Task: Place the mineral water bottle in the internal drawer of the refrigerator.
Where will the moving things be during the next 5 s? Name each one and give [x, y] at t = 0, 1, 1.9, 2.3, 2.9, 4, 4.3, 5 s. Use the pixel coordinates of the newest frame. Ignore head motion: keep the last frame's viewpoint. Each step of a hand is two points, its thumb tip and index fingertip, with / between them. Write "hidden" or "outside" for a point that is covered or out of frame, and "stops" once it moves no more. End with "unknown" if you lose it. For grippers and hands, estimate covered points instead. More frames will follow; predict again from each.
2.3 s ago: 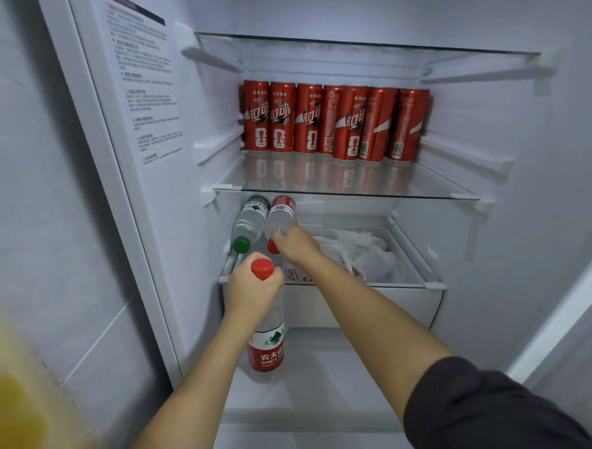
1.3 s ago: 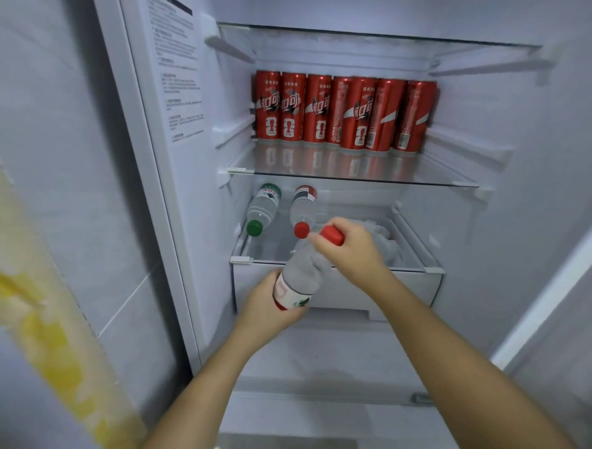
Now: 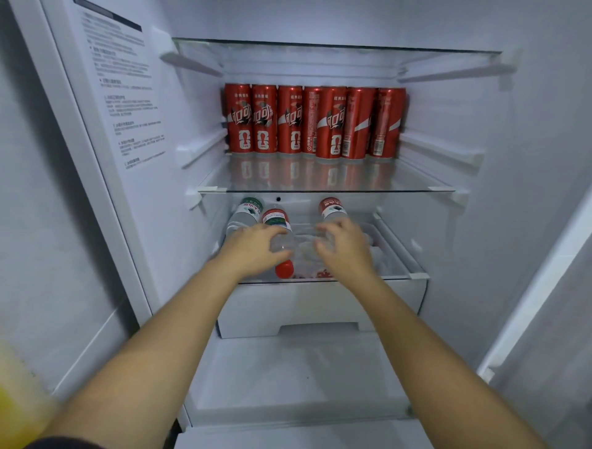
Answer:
red-capped water bottle: [279, 237] [267, 222] [269, 225] [270, 226] [270, 226] hidden hidden hidden
red-capped water bottle: [335, 222] [296, 217] [296, 223] [296, 223] [296, 223] hidden hidden hidden
left hand: [290, 247]/[287, 227] [278, 215]/[275, 203] [280, 206]/[264, 195] [330, 278]/[310, 245] outside unknown
right hand: [315, 239]/[316, 223] [292, 229]/[296, 207] [303, 225]/[319, 206] [364, 297]/[378, 261] outside unknown

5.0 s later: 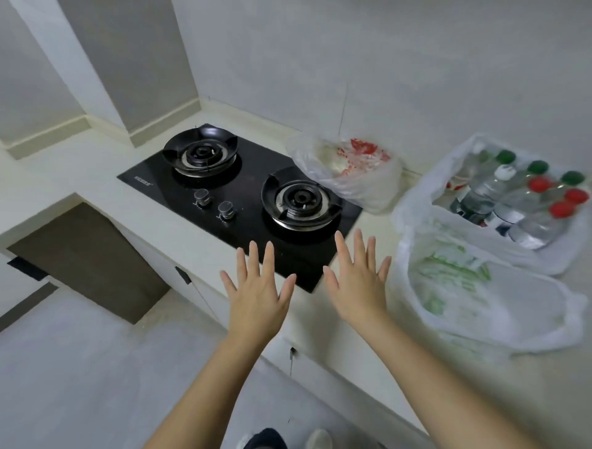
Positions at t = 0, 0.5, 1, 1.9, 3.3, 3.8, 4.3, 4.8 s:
white-capped water bottle with green label: [483, 195] [483, 195] [482, 195] [505, 155] [332, 254] [344, 264] [339, 259] [335, 262]
red-capped water bottle: [538, 229] [538, 229] [522, 234] [529, 231] [376, 249] [379, 255] [375, 253] [368, 251]
left hand: [293, 271]/[267, 240] [412, 212]/[397, 184] [503, 179]/[503, 155] [541, 108]/[521, 104] [344, 226]/[331, 225] [360, 238]/[348, 234] [362, 271]/[343, 246] [356, 279]/[339, 257]
right hand: [327, 262]/[341, 228] [451, 222]/[475, 195] [537, 201]/[566, 177] [546, 208]/[568, 196] [371, 219]/[382, 225] [375, 228]/[387, 228] [363, 255]/[377, 237] [356, 270]/[365, 253]

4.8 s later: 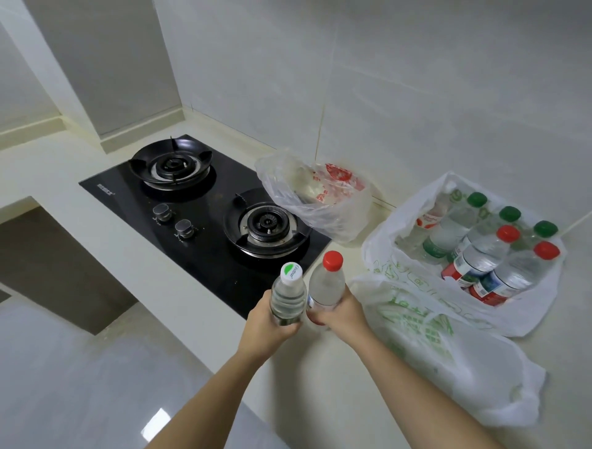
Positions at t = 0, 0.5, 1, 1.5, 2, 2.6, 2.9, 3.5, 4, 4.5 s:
white-capped water bottle with green label: [288, 298] [289, 302] [284, 297] [183, 227] outside hidden hidden hidden hidden hidden
red-capped water bottle: [326, 289] [332, 294] [334, 290] [296, 210] outside hidden hidden hidden hidden hidden
left hand: [303, 322]/[289, 295] [296, 332]/[289, 305] [298, 331]/[286, 303] [216, 296]/[180, 258] outside unknown
right hand: [308, 311]/[321, 291] [308, 323]/[319, 307] [304, 317]/[316, 307] [240, 288]/[266, 237] outside unknown

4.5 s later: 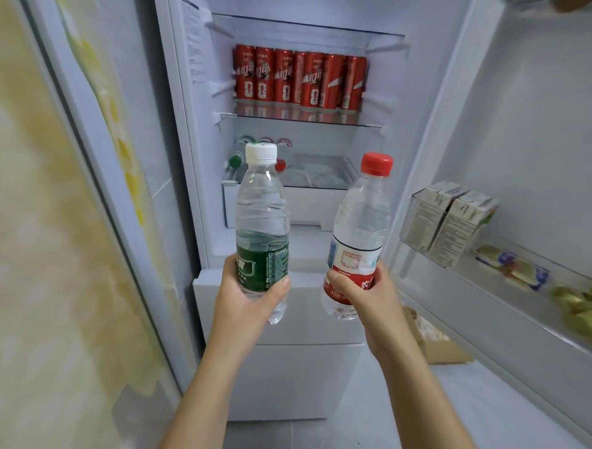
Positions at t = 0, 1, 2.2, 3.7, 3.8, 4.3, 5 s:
white-capped water bottle with green label: [263, 231] [275, 200] [269, 192] [268, 199] [267, 198] [267, 198] [271, 192]
red-capped water bottle: [358, 238] [331, 198] [303, 195] [304, 151] stops
left hand: [285, 280]/[264, 264] [292, 230]/[273, 217] [278, 181]/[258, 164] [278, 171]/[273, 171] [278, 171]/[273, 171] [279, 171]/[273, 174] [284, 216]/[272, 202]
right hand: [327, 273]/[343, 253] [314, 223]/[327, 208] [306, 171]/[319, 163] [306, 154]/[317, 150] [302, 156]/[314, 146] [295, 158]/[307, 150] [264, 169]/[275, 171]

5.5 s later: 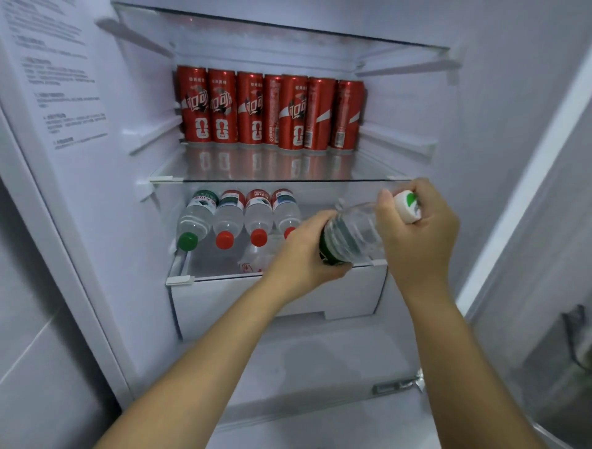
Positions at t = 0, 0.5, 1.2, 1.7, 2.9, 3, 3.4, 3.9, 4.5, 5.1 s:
white-capped water bottle with green label: [361, 231] [336, 234] [312, 212] [317, 215] hidden hidden hidden hidden hidden hidden
left hand: [352, 263]/[346, 220] [323, 244]/[323, 207] [304, 239]/[298, 200] [306, 242]/[290, 203] outside unknown
right hand: [385, 191]/[391, 211] [347, 240]/[353, 227] [314, 223]/[327, 211] [321, 251]/[345, 227] unknown

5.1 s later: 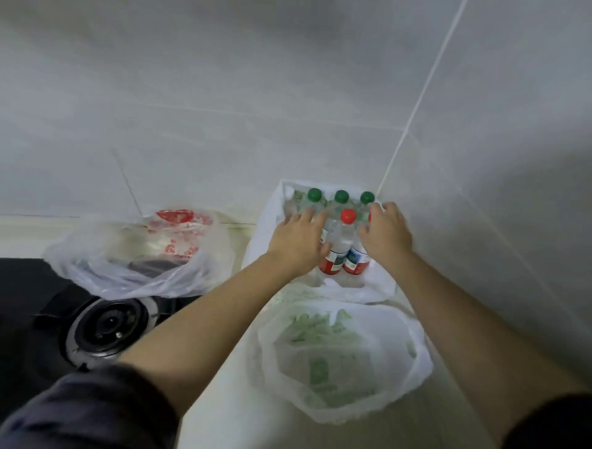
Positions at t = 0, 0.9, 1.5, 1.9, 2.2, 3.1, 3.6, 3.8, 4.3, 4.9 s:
red-capped water bottle: [339, 243] [339, 229] [174, 310] outside outside outside outside outside outside hidden
red-capped water bottle: [359, 250] [368, 246] [298, 233] outside outside [172, 436] [182, 404] [196, 389] [63, 393] hidden
left hand: [330, 238]/[324, 207] [346, 201]/[332, 194] [169, 239]/[136, 233] outside outside outside outside outside outside outside
right hand: [366, 225]/[371, 210] [372, 221]/[377, 213] [269, 163]/[283, 165] [149, 329]/[167, 323] [171, 377]/[176, 370] [188, 434]/[213, 366] [201, 379]/[209, 383] [189, 418]/[202, 386] [102, 410]/[125, 350] outside

